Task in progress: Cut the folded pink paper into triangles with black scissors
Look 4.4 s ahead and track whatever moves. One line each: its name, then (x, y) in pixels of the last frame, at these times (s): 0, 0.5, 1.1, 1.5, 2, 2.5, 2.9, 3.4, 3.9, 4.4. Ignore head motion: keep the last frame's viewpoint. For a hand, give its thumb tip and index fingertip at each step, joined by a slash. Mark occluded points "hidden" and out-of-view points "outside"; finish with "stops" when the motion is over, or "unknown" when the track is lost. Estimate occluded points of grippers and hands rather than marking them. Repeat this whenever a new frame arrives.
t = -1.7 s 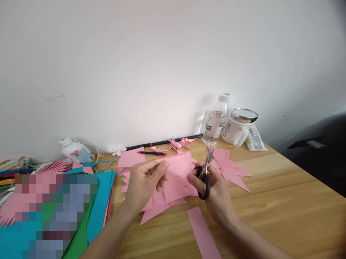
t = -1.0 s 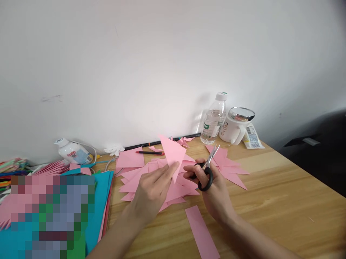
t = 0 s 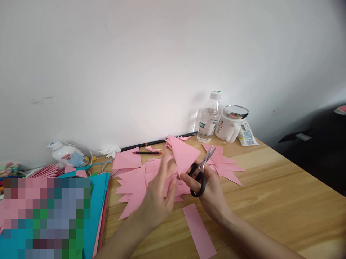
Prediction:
black-handled scissors: (200, 175) (198, 174) (202, 176) (185, 187) (182, 190) (182, 191) (181, 193) stops
folded pink paper triangle: (182, 155) (163, 165) (161, 165) (147, 159) (151, 158) (151, 158) (153, 160) stops
left hand: (174, 180)/(166, 149) (173, 171)/(177, 177) (172, 171)/(177, 178) (161, 162)/(166, 170) (166, 166)/(171, 176) (165, 166)/(170, 176) (169, 171)/(173, 180) stops
right hand: (182, 175)/(188, 168) (182, 176)/(188, 166) (185, 175)/(190, 164) (174, 189)/(173, 173) (170, 198)/(169, 187) (169, 203)/(173, 196) (168, 205)/(175, 199) (167, 207)/(171, 198) (167, 205)/(172, 199) (167, 207)/(173, 197)

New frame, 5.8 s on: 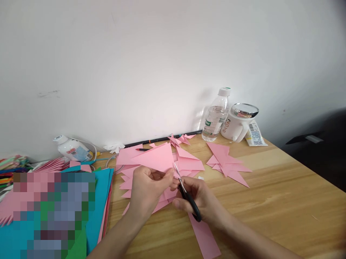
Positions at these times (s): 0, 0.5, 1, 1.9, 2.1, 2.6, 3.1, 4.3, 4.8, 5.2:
black-handled scissors: (187, 194) (188, 190) (198, 179) (229, 153) (207, 156) (201, 160) (206, 168) (202, 173) (204, 166) (202, 172)
folded pink paper triangle: (158, 158) (159, 157) (161, 156) (221, 153) (228, 157) stops
folded pink paper sheet: (189, 160) (189, 160) (189, 160) (189, 160) (189, 160) (184, 161) (176, 175) (183, 207) (178, 178) (181, 168)
left hand: (175, 170)/(177, 180) (177, 167)/(181, 176) (177, 169)/(179, 174) (181, 189)/(183, 186) (179, 188)/(182, 188) (178, 182)/(184, 178) (172, 171)/(174, 177) (181, 189)/(167, 194) (176, 167)/(168, 182) (181, 174)/(182, 180)
right hand: (173, 208)/(176, 197) (174, 201)/(181, 195) (184, 177)/(185, 173) (232, 155)/(230, 148) (210, 158)/(205, 152) (202, 164)/(196, 155) (192, 169)/(193, 161) (186, 183)/(187, 167) (189, 172)/(192, 158) (185, 177)/(190, 166)

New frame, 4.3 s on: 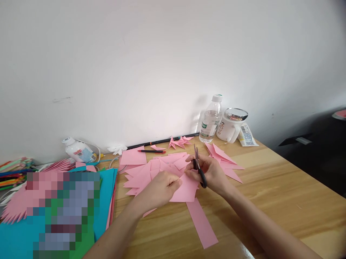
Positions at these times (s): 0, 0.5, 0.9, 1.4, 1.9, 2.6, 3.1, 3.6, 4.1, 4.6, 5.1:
black-handled scissors: (199, 168) (201, 162) (199, 166) (202, 166) (203, 166) (198, 170) (189, 186) stops
folded pink paper sheet: (183, 186) (179, 164) (180, 158) (181, 158) (182, 156) (175, 159) (162, 149) (171, 155) stops
left hand: (181, 183)/(169, 187) (176, 162)/(170, 176) (181, 169)/(181, 175) (178, 168)/(185, 175) (183, 178)/(185, 175) (174, 164)/(176, 177) (162, 156)/(162, 163) (170, 163)/(159, 176) (170, 161)/(153, 173) stops
right hand: (186, 177)/(186, 164) (188, 167)/(190, 156) (184, 172)/(188, 162) (186, 171)/(187, 160) (187, 170)/(190, 162) (183, 176)/(186, 169) (182, 201)/(176, 187) (182, 201)/(172, 183) (181, 200)/(172, 185) (179, 199)/(173, 187) (179, 202)/(174, 189)

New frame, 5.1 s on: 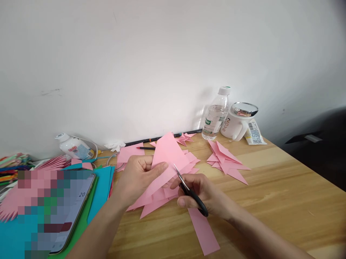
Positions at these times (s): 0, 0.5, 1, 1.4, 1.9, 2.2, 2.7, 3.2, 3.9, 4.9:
folded pink paper sheet: (167, 158) (167, 158) (167, 159) (167, 159) (172, 163) stops
left hand: (167, 163)/(148, 175) (167, 163)/(147, 174) (166, 164)/(147, 175) (166, 163)/(151, 177) (172, 167)/(157, 178) (173, 167)/(158, 179) (173, 167)/(170, 181) (174, 166)/(176, 178) (174, 168)/(175, 181) (171, 166)/(168, 175)
right hand: (178, 208)/(173, 192) (176, 205)/(173, 192) (177, 202)/(173, 192) (176, 201)/(175, 193) (178, 207)/(181, 189) (178, 207)/(181, 191) (178, 205)/(182, 190) stops

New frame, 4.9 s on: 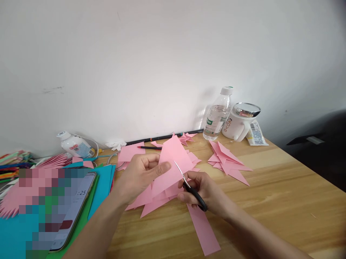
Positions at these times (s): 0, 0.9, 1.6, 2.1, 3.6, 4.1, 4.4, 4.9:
folded pink paper sheet: (172, 163) (175, 170) (174, 170) (174, 171) (174, 171) (178, 176) stops
left hand: (172, 165)/(169, 174) (173, 165)/(170, 177) (173, 165)/(172, 176) (172, 165)/(172, 176) (169, 160)/(162, 177) (172, 164)/(160, 179) stops
right hand: (177, 202)/(181, 190) (180, 209)/(181, 195) (177, 204)/(181, 194) (176, 202)/(184, 196) (177, 202)/(183, 196) (180, 206)/(179, 192) (181, 202)/(187, 190) (179, 203)/(186, 191)

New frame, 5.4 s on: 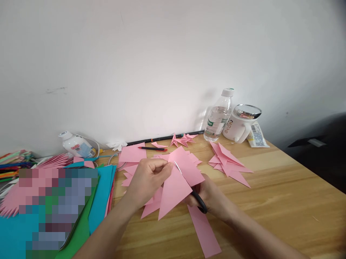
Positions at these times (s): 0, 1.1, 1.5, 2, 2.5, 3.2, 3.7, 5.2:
black-handled scissors: (194, 194) (194, 193) (195, 193) (194, 192) (194, 192) (194, 192) (194, 192) (212, 168)
folded pink paper sheet: (180, 177) (179, 176) (181, 179) (182, 183) (182, 184) (181, 185) (181, 185) (184, 179)
left hand: (172, 164)/(155, 176) (174, 163)/(166, 179) (173, 165)/(169, 179) (173, 167)/(162, 181) (173, 168)/(162, 181) (173, 165)/(161, 178) (172, 167)/(159, 178) (174, 170)/(177, 172)
right hand: (184, 198)/(190, 194) (187, 200)/(193, 199) (185, 207)/(187, 194) (185, 197)/(192, 192) (185, 195)/(193, 195) (181, 203)/(190, 197) (184, 200)/(194, 198) (198, 174)/(200, 163)

